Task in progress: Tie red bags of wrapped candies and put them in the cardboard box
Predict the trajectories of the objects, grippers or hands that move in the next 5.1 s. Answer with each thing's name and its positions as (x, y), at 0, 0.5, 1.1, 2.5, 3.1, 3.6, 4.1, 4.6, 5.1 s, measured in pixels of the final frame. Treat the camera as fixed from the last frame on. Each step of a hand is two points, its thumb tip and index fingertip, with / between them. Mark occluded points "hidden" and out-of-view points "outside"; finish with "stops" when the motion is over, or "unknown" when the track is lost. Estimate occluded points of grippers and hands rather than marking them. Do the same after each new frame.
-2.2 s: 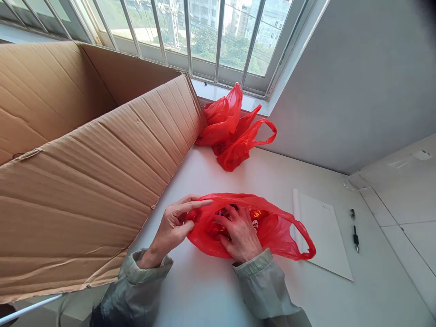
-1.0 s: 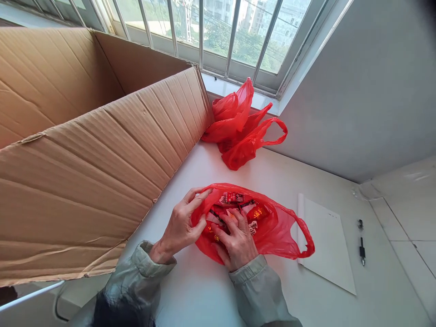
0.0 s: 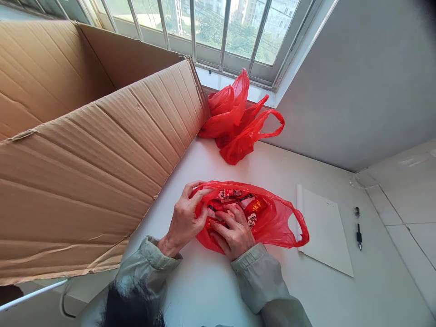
red plastic bag of candies: (244, 214) (242, 212) (240, 213) (240, 216) (237, 214) (238, 215) (236, 214) (234, 218) (234, 225)
left hand: (202, 203)/(213, 192) (218, 222)/(232, 221) (218, 229)/(227, 222) (229, 229)/(235, 220) (208, 201)/(208, 191) (205, 201)/(211, 186) (200, 201)/(209, 181) (180, 216)/(204, 197) (195, 238)/(196, 229)
right hand: (214, 230)/(211, 224) (223, 220)/(218, 218) (236, 219)/(231, 210) (249, 226)/(245, 217) (257, 214)/(251, 199) (244, 202)/(233, 197) (232, 197)/(230, 195) (259, 226)/(247, 218) (306, 232)/(302, 212)

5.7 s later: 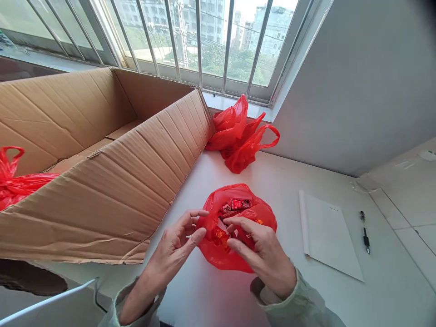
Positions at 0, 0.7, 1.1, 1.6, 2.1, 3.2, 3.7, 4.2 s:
red plastic bag of candies: (237, 227) (238, 224) (244, 225) (244, 248) (242, 230) (232, 226) (232, 240) (240, 238)
left hand: (208, 228)/(207, 214) (179, 207)/(180, 206) (180, 202)/(175, 200) (170, 316)/(180, 216) (209, 206)/(212, 221) (193, 222)/(182, 232) (188, 237)/(196, 214) (206, 211)/(219, 204)
right hand: (230, 242)/(222, 227) (330, 198)/(325, 186) (340, 188)/(338, 176) (354, 254)/(350, 207) (276, 224)/(271, 221) (290, 229)/(286, 228) (282, 217)/(278, 221) (291, 209)/(285, 218)

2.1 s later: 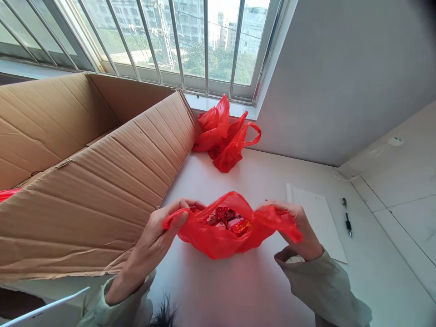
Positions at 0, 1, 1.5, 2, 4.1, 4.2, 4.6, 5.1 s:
red plastic bag of candies: (226, 228) (217, 225) (217, 239) (224, 237) (225, 246) (225, 248) (218, 244) (225, 250)
left hand: (191, 208)/(195, 223) (177, 226)/(167, 237) (171, 241)/(183, 217) (190, 213)/(205, 205) unknown
right hand: (260, 220)/(256, 217) (272, 222)/(270, 222) (266, 212)/(263, 216) (272, 203)/(268, 213) (237, 224)/(229, 214) (235, 222)/(230, 223) (244, 243)/(234, 249) (231, 252)/(224, 217)

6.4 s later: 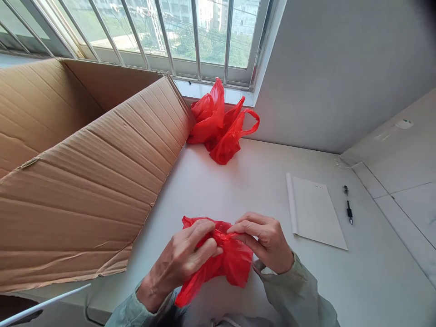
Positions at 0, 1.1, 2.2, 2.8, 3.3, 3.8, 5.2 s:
red plastic bag of candies: (221, 254) (223, 250) (217, 252) (217, 248) (220, 248) (221, 254) (202, 239)
left hand: (214, 244)/(209, 256) (224, 241)/(216, 246) (220, 239)/(210, 249) (213, 248)/(217, 254) (213, 241)/(225, 234) (215, 238)/(225, 244) (201, 234)/(197, 237)
right hand: (237, 232)/(228, 236) (241, 235)/(231, 237) (233, 245)/(238, 256) (237, 241)/(221, 239) (227, 233)/(218, 229) (228, 237)/(226, 241) (210, 230)/(209, 229)

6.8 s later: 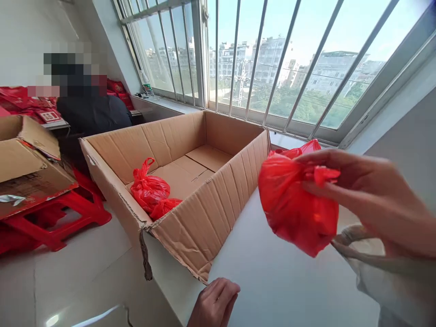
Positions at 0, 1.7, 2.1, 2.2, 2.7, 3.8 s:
red plastic bag of candies: (298, 200) (170, 179) (170, 179) (170, 179) (170, 179) hidden
red plastic bag of candies: (309, 187) (309, 187) (308, 200) (314, 222) (324, 263) (315, 255)
right hand: (302, 181)/(294, 164) (345, 170)/(355, 164) (338, 218)/(327, 215) (360, 273)/(341, 268) outside (381, 296)/(374, 252)

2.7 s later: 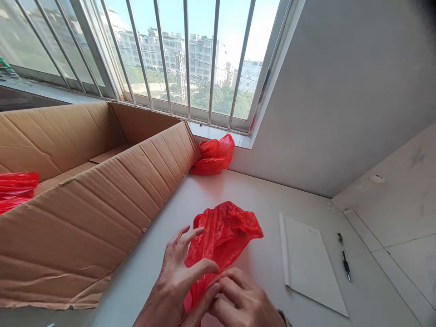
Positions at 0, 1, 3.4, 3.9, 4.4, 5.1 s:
red plastic bag of candies: (221, 238) (220, 228) (226, 230) (223, 224) stops
red and gold candy packet: hidden hidden (227, 229) (223, 224) stops
left hand: (211, 282)/(215, 277) (187, 229)/(197, 209) unknown
right hand: (208, 321)/(206, 317) (259, 244)/(253, 214) (233, 227)/(230, 235) (226, 228)/(225, 224) (225, 227)/(223, 217) (226, 229)/(223, 220)

